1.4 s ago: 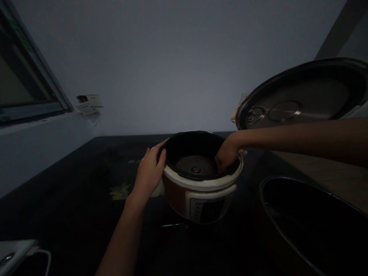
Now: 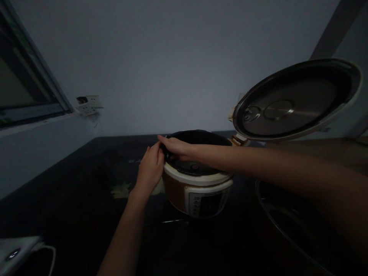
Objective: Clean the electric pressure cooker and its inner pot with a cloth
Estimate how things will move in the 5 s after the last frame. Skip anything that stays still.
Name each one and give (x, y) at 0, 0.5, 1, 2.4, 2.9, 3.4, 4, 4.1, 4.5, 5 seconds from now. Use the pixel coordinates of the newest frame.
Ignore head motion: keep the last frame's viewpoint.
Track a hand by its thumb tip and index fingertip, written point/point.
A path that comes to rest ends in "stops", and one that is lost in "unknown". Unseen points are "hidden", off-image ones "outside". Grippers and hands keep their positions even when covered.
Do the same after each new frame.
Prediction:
black cloth with white trim: (166, 150) (170, 154) (175, 158) hidden hidden hidden (173, 158) (176, 158) (187, 143) (188, 167)

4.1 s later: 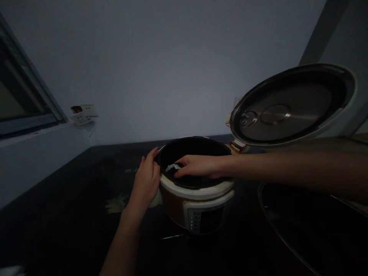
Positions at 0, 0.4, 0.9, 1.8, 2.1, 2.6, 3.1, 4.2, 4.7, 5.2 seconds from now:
black cloth with white trim: (173, 169) (185, 151) (186, 176) (179, 168) (185, 173) (179, 169) hidden hidden (199, 170) (186, 172)
right hand: (174, 179)/(171, 181) (191, 154)/(181, 154) (198, 180)/(179, 179) (190, 175)/(175, 173) (196, 188)/(189, 196) (187, 179)/(174, 179) unknown

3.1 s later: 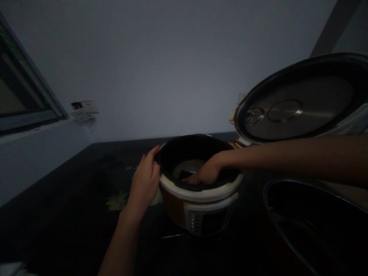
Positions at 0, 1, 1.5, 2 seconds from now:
black cloth with white trim: hidden hidden (201, 170) (187, 171)

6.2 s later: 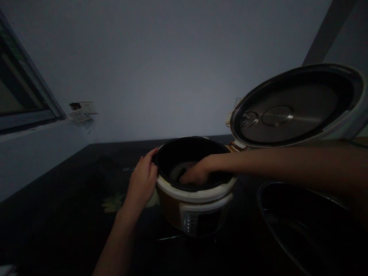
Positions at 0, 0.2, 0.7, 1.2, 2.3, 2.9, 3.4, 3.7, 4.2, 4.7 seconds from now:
black cloth with white trim: hidden (185, 175) (193, 177) (187, 154) (256, 132) (243, 104) (298, 124) (301, 100) (271, 99) (254, 109)
left hand: (154, 163)/(159, 150) (153, 163)/(159, 150) (154, 162)/(158, 150) (153, 162)/(157, 148) (259, 142)/(241, 137) (249, 95)/(244, 96) (300, 129)/(312, 116) (302, 113)/(309, 94) (260, 110)/(274, 94) (255, 116)/(254, 110)

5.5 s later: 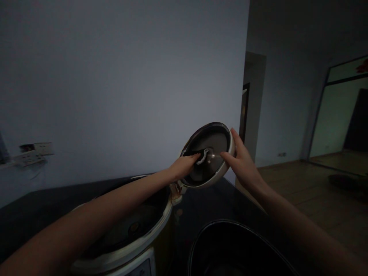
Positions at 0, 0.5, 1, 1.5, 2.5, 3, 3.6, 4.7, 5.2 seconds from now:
black cloth with white trim: (198, 156) (191, 157) (192, 159) (201, 169) (212, 155) (212, 139) (210, 158) (192, 114) (191, 143)
left hand: (192, 164)/(201, 154) (189, 164)/(195, 158) (194, 164)/(192, 159) (193, 175)/(199, 178) (217, 164)/(223, 150) (210, 146)/(208, 134) (203, 168)/(217, 157) (183, 126)/(192, 112) (186, 149)/(195, 144)
right hand: (220, 152)/(228, 127) (220, 152)/(229, 128) (221, 152)/(230, 128) (221, 151)/(229, 127) (221, 143)/(227, 126) stops

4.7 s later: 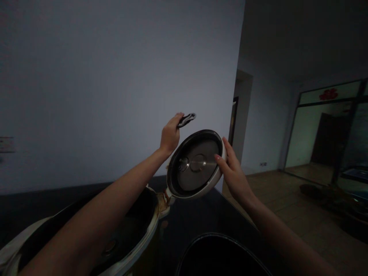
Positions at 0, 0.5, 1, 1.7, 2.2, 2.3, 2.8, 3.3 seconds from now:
black cloth with white trim: (186, 120) (183, 149) (180, 153) (176, 166) (182, 179) (182, 180) (190, 183) (207, 166)
left hand: (176, 131)/(186, 119) (177, 155)/(187, 151) (175, 158)/(183, 153) (170, 172)/(172, 172) (175, 191)/(176, 188) (179, 191)/(180, 191) (193, 193)/(191, 196) (212, 169)/(213, 172)

